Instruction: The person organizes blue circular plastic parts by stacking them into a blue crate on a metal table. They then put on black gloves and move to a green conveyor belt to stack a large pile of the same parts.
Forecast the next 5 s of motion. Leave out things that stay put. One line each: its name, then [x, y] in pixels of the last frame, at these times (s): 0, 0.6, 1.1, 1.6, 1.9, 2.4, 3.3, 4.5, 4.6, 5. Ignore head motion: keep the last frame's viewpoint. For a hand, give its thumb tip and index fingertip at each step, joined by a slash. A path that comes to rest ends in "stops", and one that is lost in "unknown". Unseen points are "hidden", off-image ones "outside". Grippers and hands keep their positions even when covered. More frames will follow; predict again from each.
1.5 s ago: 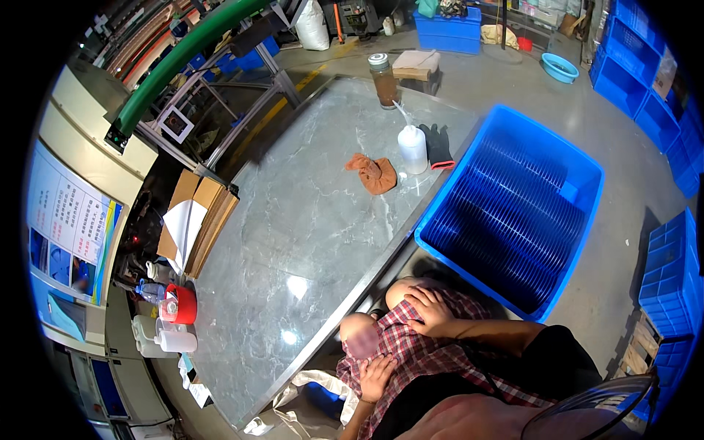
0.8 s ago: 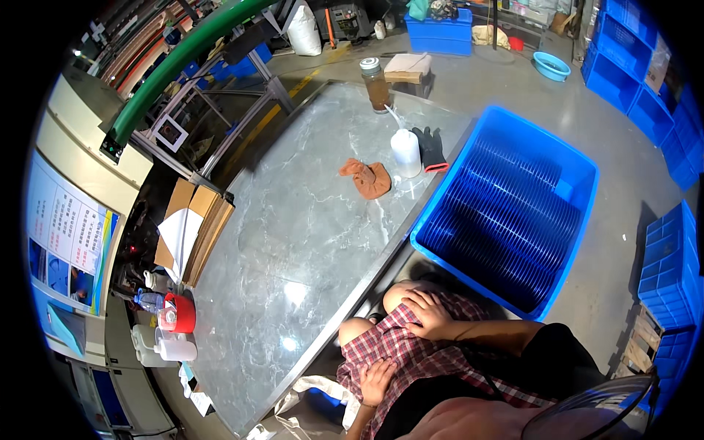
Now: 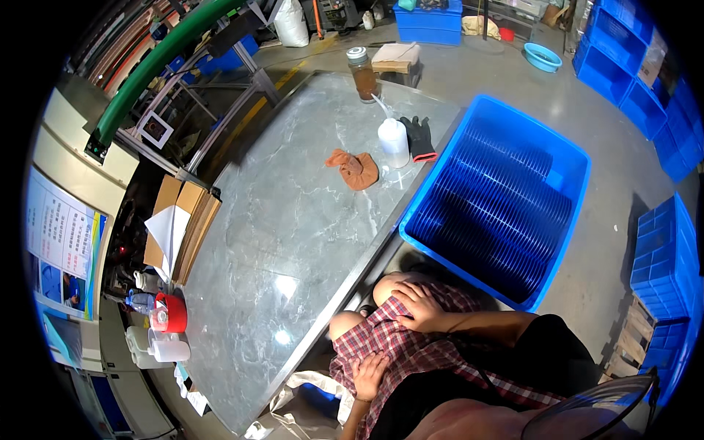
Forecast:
black work glove with red cuff trim: [419, 140] [419, 140] [419, 140] [429, 133] [435, 169] [323, 334] [362, 339] [334, 321] [337, 320] [358, 332]
left hand: [384, 371]/[385, 358] [386, 370]/[388, 357] [389, 370]/[390, 357] [389, 375]/[392, 362] [383, 368]/[384, 356] [303, 334]/[302, 311] [339, 339]/[348, 325] [342, 327]/[337, 319] [349, 332]/[346, 326] [324, 327]/[328, 321]
right hand: [400, 320]/[394, 292] [401, 318]/[395, 292] [416, 250]/[416, 234] [441, 133]/[440, 128] [446, 178]/[441, 168] [361, 328]/[351, 307] [366, 318]/[367, 318] [363, 324]/[364, 316] [361, 307]/[362, 313] [360, 307]/[359, 325]

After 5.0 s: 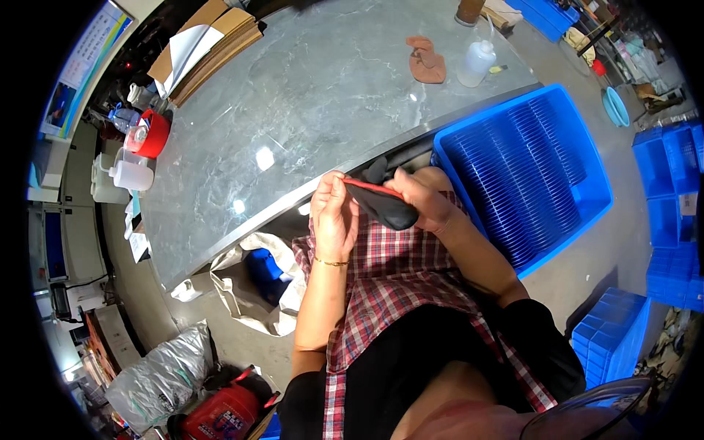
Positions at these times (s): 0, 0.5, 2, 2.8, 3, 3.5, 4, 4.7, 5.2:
black work glove with red cuff trim: [383, 200] [379, 188] [391, 192] [384, 188] [371, 182] [346, 168] [270, 172] [239, 181] [249, 157]
left hand: [338, 182]/[345, 177] [371, 188]/[359, 171] [361, 193]/[367, 188] [360, 196]/[360, 183] [382, 208]/[386, 192] [354, 177]/[370, 205] [256, 167]/[269, 130] [217, 168]/[229, 122] [256, 110]/[214, 113]
right hand: [392, 176]/[379, 195] [392, 164]/[380, 177] [394, 174]/[388, 172] [385, 194]/[390, 183] [406, 177]/[408, 167] [378, 177]/[384, 176] [322, 201]/[332, 199] [304, 221]/[311, 217] [305, 177]/[292, 147]

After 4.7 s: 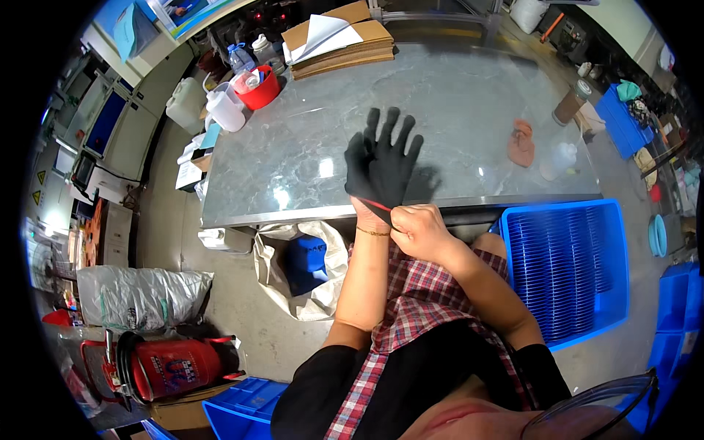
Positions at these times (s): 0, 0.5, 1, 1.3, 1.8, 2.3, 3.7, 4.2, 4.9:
black work glove with red cuff trim: [381, 165] [393, 152] [393, 160] [402, 169] [407, 165] [437, 176] [432, 190] [418, 164] [443, 194]
left hand: [353, 145]/[380, 117] [405, 121]/[368, 103] [420, 139]/[395, 115] [438, 156]/[405, 118] [446, 159]/[417, 119] [439, 154]/[454, 148] [462, 187]/[433, 143] [449, 167]/[437, 125] [460, 197]/[463, 178]
right hand: [395, 226]/[403, 225] [413, 192]/[417, 164] [432, 182]/[427, 173] [426, 212]/[423, 206] [414, 205]/[422, 200] [458, 165]/[463, 165] [453, 217]/[460, 217] [453, 213]/[462, 210] [421, 242]/[434, 238]

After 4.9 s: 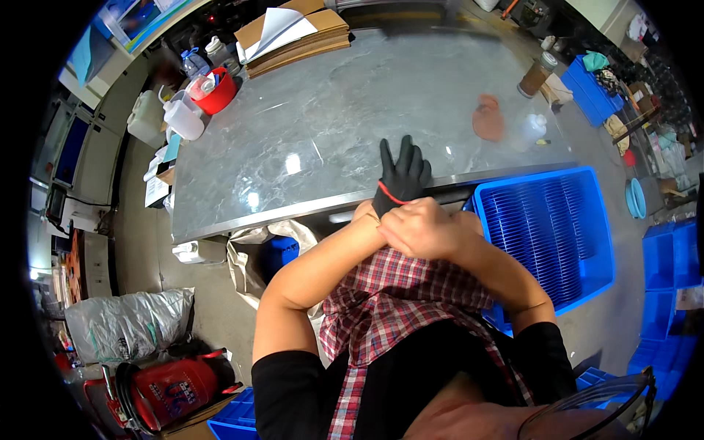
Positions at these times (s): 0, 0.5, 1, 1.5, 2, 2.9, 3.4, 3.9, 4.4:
black work glove with red cuff trim: [401, 179] [414, 175] [403, 195] [431, 189] [527, 164] [688, 264] [664, 357] [679, 316] [695, 223]
left hand: [421, 180]/[422, 160] [424, 163]/[431, 150] [410, 186]/[414, 172] [439, 195]/[439, 191] [536, 184]/[537, 182] [692, 258]/[688, 258] [658, 363]/[661, 355] [681, 308]/[670, 318] [696, 206]/[689, 217]
right hand: [383, 231]/[396, 227] [414, 210]/[430, 211] [410, 226]/[420, 225] [445, 194]/[442, 191] [556, 151]/[553, 153] [691, 277]/[692, 276] [662, 375]/[660, 382] [679, 328]/[678, 334] [697, 238]/[697, 242]

